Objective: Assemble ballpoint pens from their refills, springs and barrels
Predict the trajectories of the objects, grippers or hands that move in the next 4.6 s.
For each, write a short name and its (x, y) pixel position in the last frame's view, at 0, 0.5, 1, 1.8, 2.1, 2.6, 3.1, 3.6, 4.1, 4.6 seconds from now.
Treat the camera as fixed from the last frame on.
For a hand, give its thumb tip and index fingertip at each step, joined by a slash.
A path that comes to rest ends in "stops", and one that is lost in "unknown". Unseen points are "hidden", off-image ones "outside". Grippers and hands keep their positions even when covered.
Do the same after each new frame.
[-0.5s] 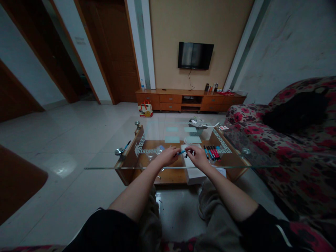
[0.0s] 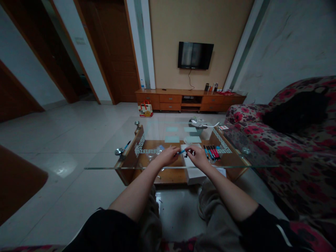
teal pen barrel: (181, 151) (180, 150) (172, 141) (172, 141) (173, 141) (173, 141) (173, 141) (173, 141) (171, 149) (172, 150)
thin pen refill: hidden hidden hidden hidden hidden (193, 153) (192, 147) (193, 143) stops
left hand: (178, 155)/(180, 155) (179, 154)/(180, 153) (175, 144)/(174, 144) (175, 145)/(174, 144) (175, 145)/(174, 145) (175, 145)/(175, 145) (175, 145)/(175, 145) (175, 146)/(175, 145) (173, 152)/(174, 150) (172, 152)/(174, 152)
right hand: (188, 152)/(185, 151) (190, 150)/(186, 149) (195, 155)/(193, 152) (194, 157)/(193, 153) (196, 157)/(194, 153) (198, 156)/(197, 156) (199, 150)/(198, 151) (199, 148)/(198, 146) (200, 145)/(196, 143) (198, 145)/(193, 145)

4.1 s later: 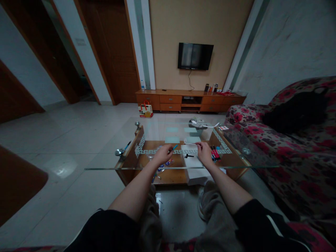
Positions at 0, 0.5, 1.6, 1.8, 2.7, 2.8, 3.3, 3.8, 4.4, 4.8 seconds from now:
teal pen barrel: (171, 149) (172, 151) (174, 150) (175, 151) (175, 151) (175, 151) (176, 152) (177, 152) (175, 153) (175, 154)
thin pen refill: (192, 143) (191, 144) (184, 148) (184, 147) (183, 147) (183, 147) (183, 148) (181, 150) hidden hidden
left hand: (173, 152)/(174, 151) (172, 153)/(174, 152) (174, 153)/(176, 152) (174, 153)/(176, 152) (173, 155)/(175, 153) (174, 155)/(175, 153) (174, 155)/(177, 154) (176, 156)/(182, 152) (176, 155)/(179, 154) (176, 156)/(179, 154)
right hand: (199, 145)/(196, 144) (197, 146)/(193, 145) (190, 150)/(187, 149) (190, 150)/(186, 149) (188, 152)/(184, 148) (188, 152)/(184, 148) (187, 153)/(182, 148) (185, 154)/(181, 148) (194, 154)/(192, 152) (191, 157)/(189, 155)

